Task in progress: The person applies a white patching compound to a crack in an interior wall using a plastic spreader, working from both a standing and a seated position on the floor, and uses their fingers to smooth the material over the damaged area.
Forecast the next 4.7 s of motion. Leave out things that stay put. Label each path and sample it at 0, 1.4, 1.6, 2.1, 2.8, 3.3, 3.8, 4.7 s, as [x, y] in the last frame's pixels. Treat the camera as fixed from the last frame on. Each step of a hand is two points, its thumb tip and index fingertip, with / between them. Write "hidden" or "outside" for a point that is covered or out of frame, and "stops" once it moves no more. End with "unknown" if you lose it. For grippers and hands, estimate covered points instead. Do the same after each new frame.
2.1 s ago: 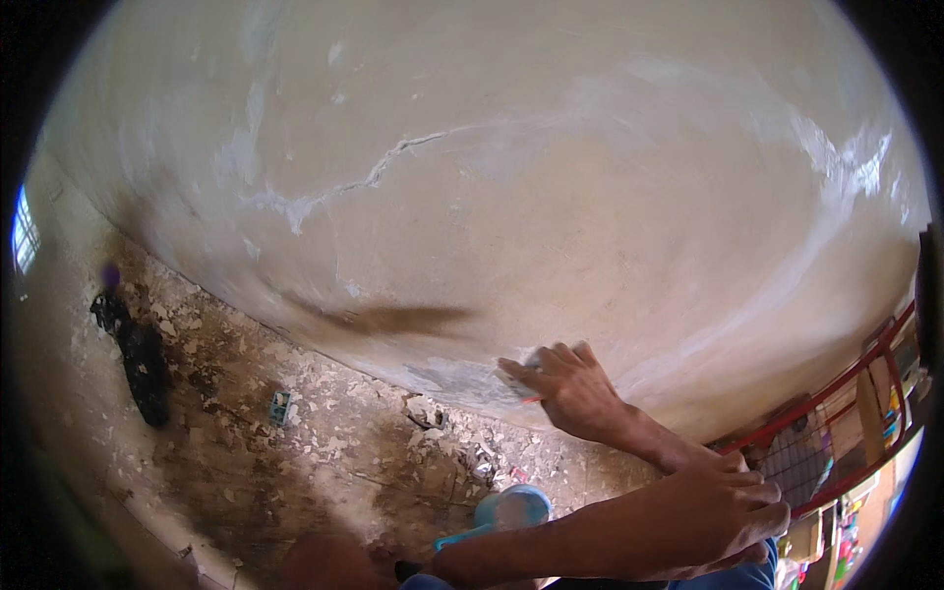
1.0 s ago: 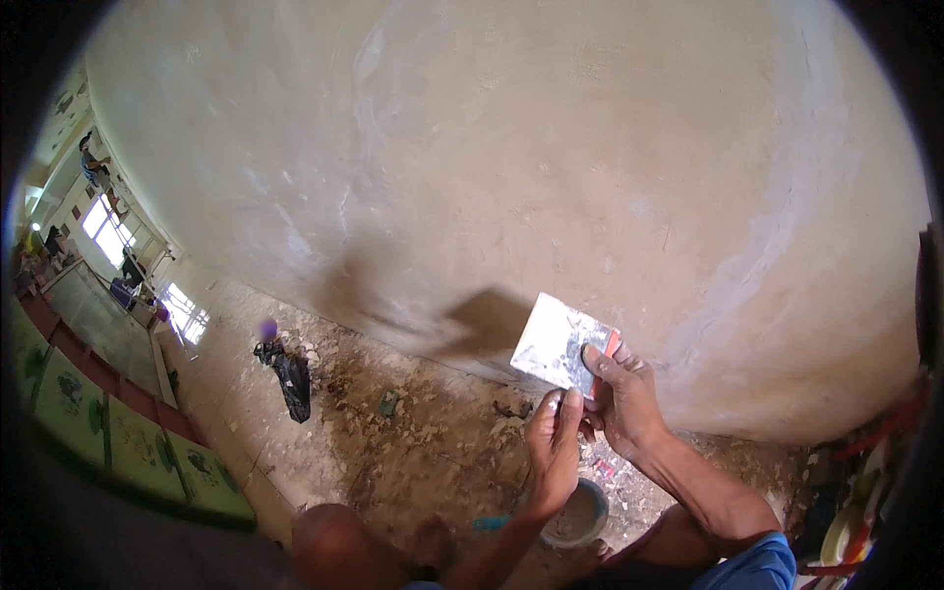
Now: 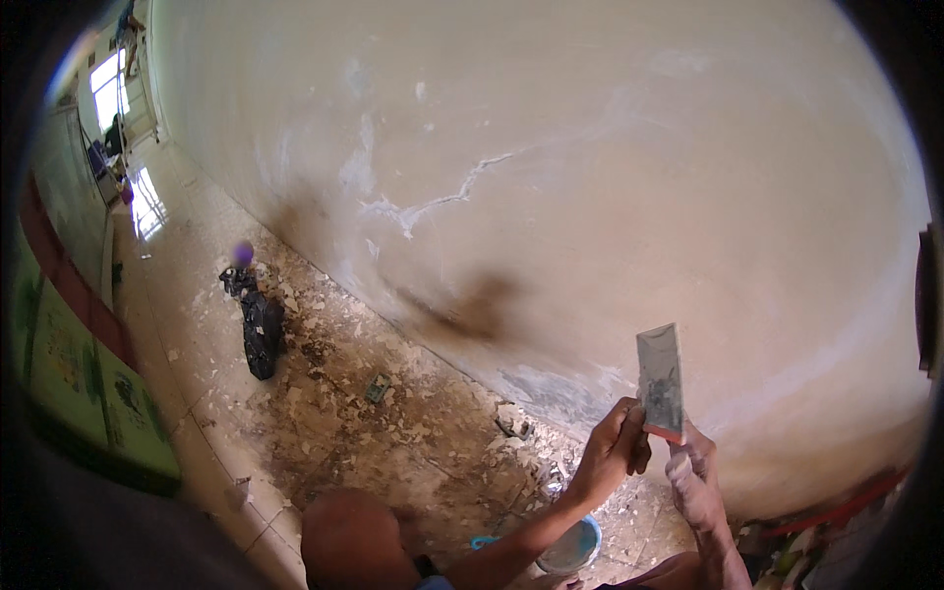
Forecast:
putty spreader with orange edge: [661, 383] [539, 261] [537, 205] [555, 244] [556, 179] [554, 174] [528, 194] [525, 206]
left hand: [638, 408]/[650, 425] [502, 316]/[514, 309] [485, 322]/[501, 312] [470, 325]/[486, 316] [481, 332]/[498, 323] [482, 333]/[500, 324] [489, 336]/[506, 329] [473, 335]/[489, 328]
right hand: [679, 465]/[664, 398] [559, 302]/[524, 266] [557, 240]/[516, 208] [577, 269]/[536, 231] [581, 216]/[534, 181] [575, 210]/[533, 165] [550, 221]/[504, 182] [545, 242]/[513, 190]

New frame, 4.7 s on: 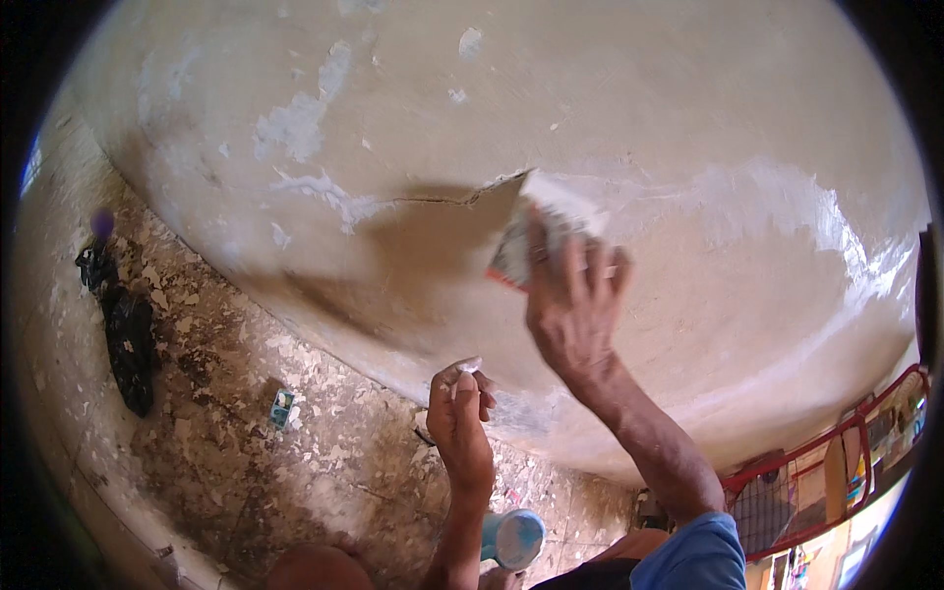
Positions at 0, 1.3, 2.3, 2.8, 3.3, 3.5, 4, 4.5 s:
putty spreader with orange edge: [546, 233] [576, 384] [489, 538] [556, 524] [671, 439] [672, 385] [520, 222] [548, 272]
left hand: [464, 379]/[477, 366] [447, 382]/[455, 361] [469, 554]/[452, 546] [472, 540]/[460, 533] [550, 522]/[541, 508] [625, 493]/[615, 486] [609, 490]/[600, 480] [589, 477]/[573, 470]
right hand: [555, 275]/[545, 215] [585, 414]/[571, 390] [497, 536]/[491, 532] [570, 527]/[562, 520] [682, 452]/[671, 423] [667, 405]/[672, 360] [535, 271]/[509, 237] [556, 304]/[526, 259]

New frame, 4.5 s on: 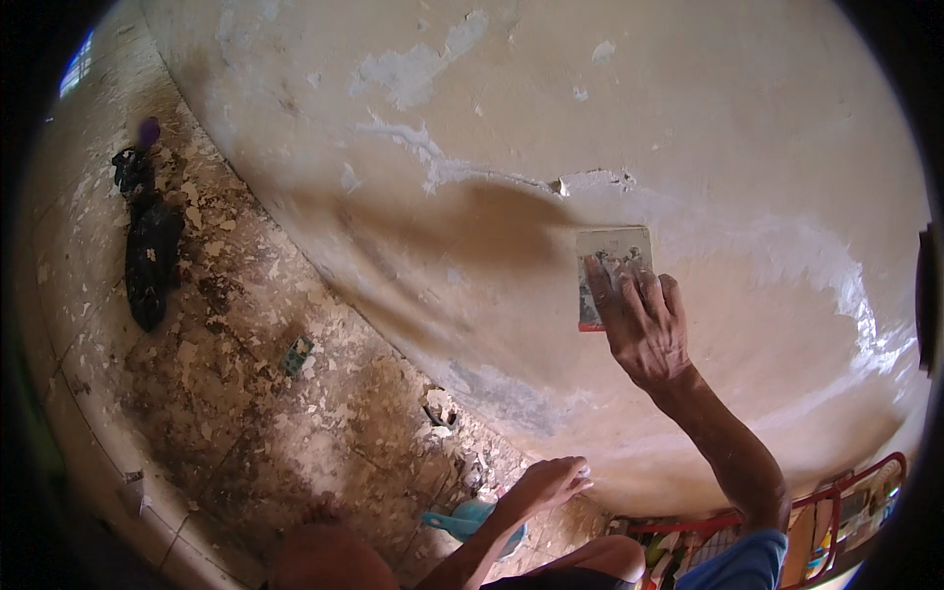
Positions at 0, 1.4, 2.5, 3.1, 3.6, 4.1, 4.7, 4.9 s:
putty spreader with orange edge: [614, 274] [633, 264] [568, 252] [581, 215] [526, 212] [508, 206] [523, 387] [568, 488]
left hand: [589, 484]/[575, 474] [575, 478]/[562, 470] [574, 480]/[562, 471] [571, 475]/[557, 466] [569, 475]/[558, 466] [566, 476]/[555, 468] [491, 454]/[480, 455] [466, 474]/[448, 468]
right hand: [612, 306]/[598, 257] [638, 296]/[631, 243] [564, 289]/[560, 239] [575, 259]/[570, 196] [514, 265]/[510, 218] [498, 257]/[494, 206] [537, 399]/[524, 385] [571, 489]/[563, 479]

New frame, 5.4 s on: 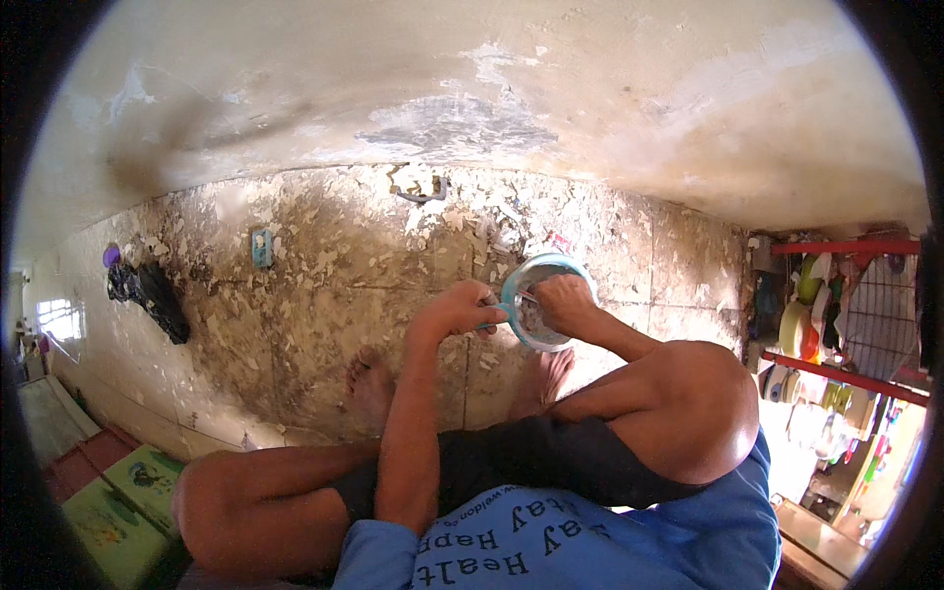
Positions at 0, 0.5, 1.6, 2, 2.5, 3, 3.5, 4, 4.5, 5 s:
putty spreader with orange edge: [537, 302] [580, 279] [585, 92] [541, 79] [476, 51] [203, 85] [245, 130] [282, 167] [151, 195] [165, 104]
blue plastic dipper with compound: [547, 301] [550, 283] [582, 249] stops
left hand: [509, 318]/[492, 323] [509, 299]/[496, 309] [299, 208]/[297, 201] [284, 253]/[264, 230] [221, 227]/[217, 212] [122, 308]/[129, 282] [170, 350]/[192, 326] [164, 384]/[181, 380] [170, 343]/[176, 343] [144, 340]/[148, 333]
right hand: [551, 304]/[543, 297] [593, 288]/[589, 276] [611, 110]/[558, 74] [576, 85]/[537, 42] [486, 51]/[512, 26] [192, 88]/[231, 57] [295, 103]/[264, 91] [346, 170]/[285, 132] [140, 239]/[178, 147] [165, 146]/[148, 103]

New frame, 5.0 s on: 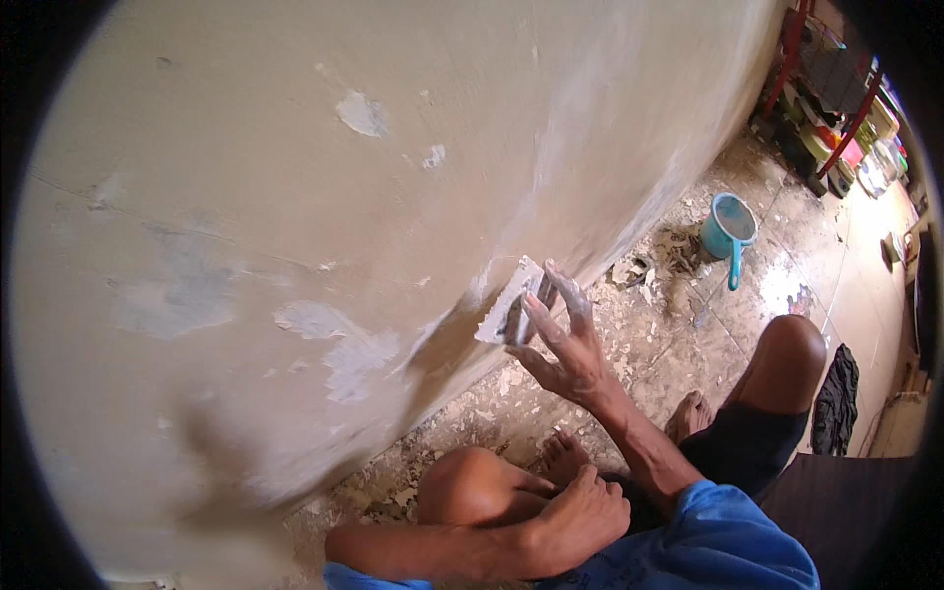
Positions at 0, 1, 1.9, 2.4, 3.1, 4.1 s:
putty spreader with orange edge: [515, 304] [554, 274] [492, 337] [505, 335] [519, 311] [620, 204]
left hand: [605, 515]/[602, 507] [605, 519]/[601, 509] [609, 520]/[609, 504] [609, 519]/[612, 499] [615, 526]/[623, 499] [594, 518]/[604, 474]
right hand: [517, 350]/[527, 300] [532, 324]/[570, 254] [493, 384]/[502, 318] [495, 368]/[507, 323] [491, 366]/[524, 300] [601, 246]/[629, 188]

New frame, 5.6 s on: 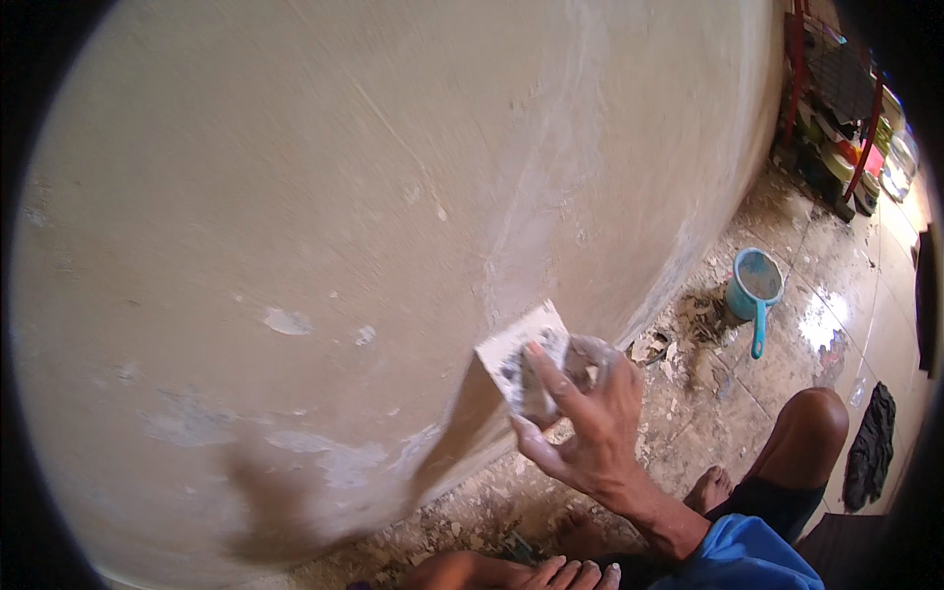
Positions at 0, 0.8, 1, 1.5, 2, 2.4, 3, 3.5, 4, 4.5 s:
putty spreader with orange edge: [528, 361] [614, 232] [549, 357] [543, 356] [541, 384] [754, 356] [873, 329] [767, 300] [735, 229] [707, 262]
blue plastic dipper with compound: [754, 283] [754, 283] [754, 283] [754, 283] [754, 283] [754, 283] [756, 283] [777, 355] [770, 364] [770, 364]
left hand: outside/[615, 567] outside/[617, 563] outside/[621, 557] outside/[622, 552] outside/[623, 554] [604, 538]/[610, 513] [759, 328]/[753, 339] [743, 424]/[734, 430] [595, 507]/[597, 475] [580, 519]/[579, 482]
right hand: [536, 412]/[552, 336] [590, 304]/[625, 216] [556, 395]/[573, 320] [540, 413]/[559, 330] [546, 428]/[557, 367] [787, 381]/[751, 375] [901, 339]/[878, 323] [771, 319]/[763, 308] [739, 234]/[735, 226] [697, 265]/[708, 248]

